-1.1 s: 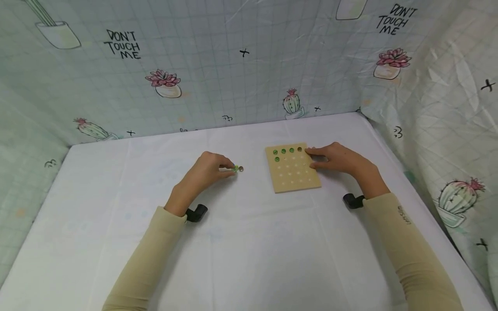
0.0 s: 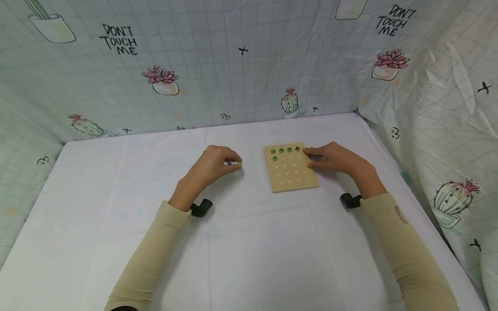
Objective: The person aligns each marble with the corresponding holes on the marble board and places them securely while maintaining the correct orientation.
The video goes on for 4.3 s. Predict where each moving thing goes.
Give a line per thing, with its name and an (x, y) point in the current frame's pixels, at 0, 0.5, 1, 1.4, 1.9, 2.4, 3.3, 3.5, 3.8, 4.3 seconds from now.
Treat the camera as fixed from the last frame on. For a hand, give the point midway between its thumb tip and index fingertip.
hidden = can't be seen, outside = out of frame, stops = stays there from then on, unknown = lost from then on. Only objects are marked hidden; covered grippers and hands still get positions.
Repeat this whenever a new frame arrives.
green glass marble: (240, 164) (244, 161) (256, 159) (266, 158) (275, 156) (280, 154) (284, 151) stops
left hand: (239, 167) (243, 165) (255, 163) (265, 162) (273, 160) (279, 158) (284, 153) stops

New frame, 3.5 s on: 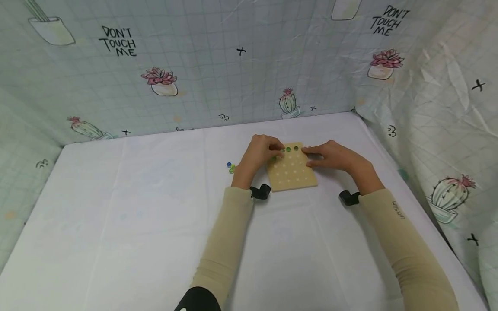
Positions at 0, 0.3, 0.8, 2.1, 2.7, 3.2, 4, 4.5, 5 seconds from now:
left hand: (283, 152) (284, 153) (282, 153) (276, 149) (229, 154) (227, 163) (228, 164) (231, 162) (233, 163)

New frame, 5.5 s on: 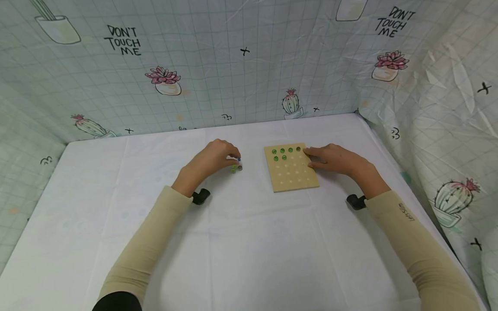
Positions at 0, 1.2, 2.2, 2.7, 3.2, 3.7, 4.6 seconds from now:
blue glass marble: (239, 161) (243, 159) (252, 158) (262, 156) (271, 155) (283, 154) (291, 150)
left hand: (237, 163) (241, 163) (251, 161) (261, 159) (270, 158) (283, 156) (290, 151)

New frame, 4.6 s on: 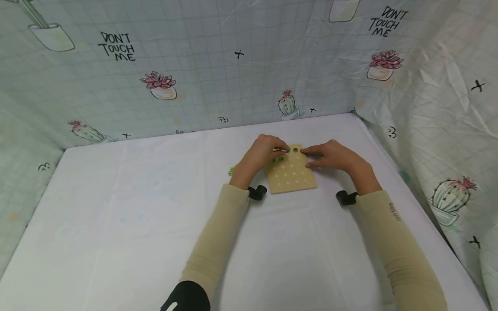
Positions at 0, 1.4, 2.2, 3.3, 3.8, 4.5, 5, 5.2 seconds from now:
left hand: (286, 152) (289, 156) (269, 153) (235, 176) (235, 176) (236, 172) (237, 167) (238, 167)

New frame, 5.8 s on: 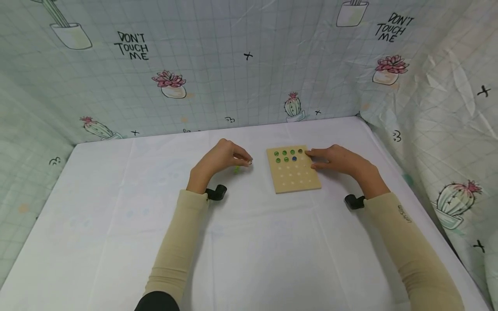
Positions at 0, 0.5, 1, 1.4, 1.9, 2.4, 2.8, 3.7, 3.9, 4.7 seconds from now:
brown glass marble: (251, 162) (253, 161) (256, 161) (259, 160) (264, 159) (272, 158) (275, 157) (290, 162) (292, 158) (302, 152)
left hand: (248, 165) (251, 163) (255, 163) (257, 163) (262, 161) (270, 160) (274, 160) (289, 165) (290, 161) (301, 152)

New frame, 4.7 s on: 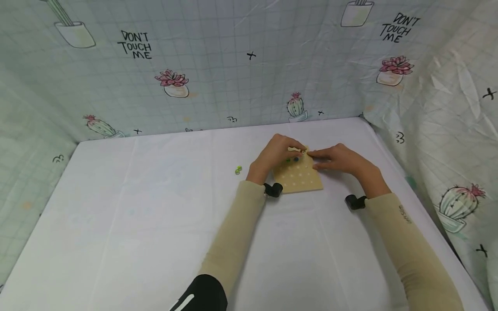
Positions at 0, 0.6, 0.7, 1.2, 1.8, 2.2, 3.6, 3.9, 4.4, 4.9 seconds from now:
left hand: (303, 152) (307, 155) (307, 156) (306, 157) (306, 157) (291, 150) (236, 173) stops

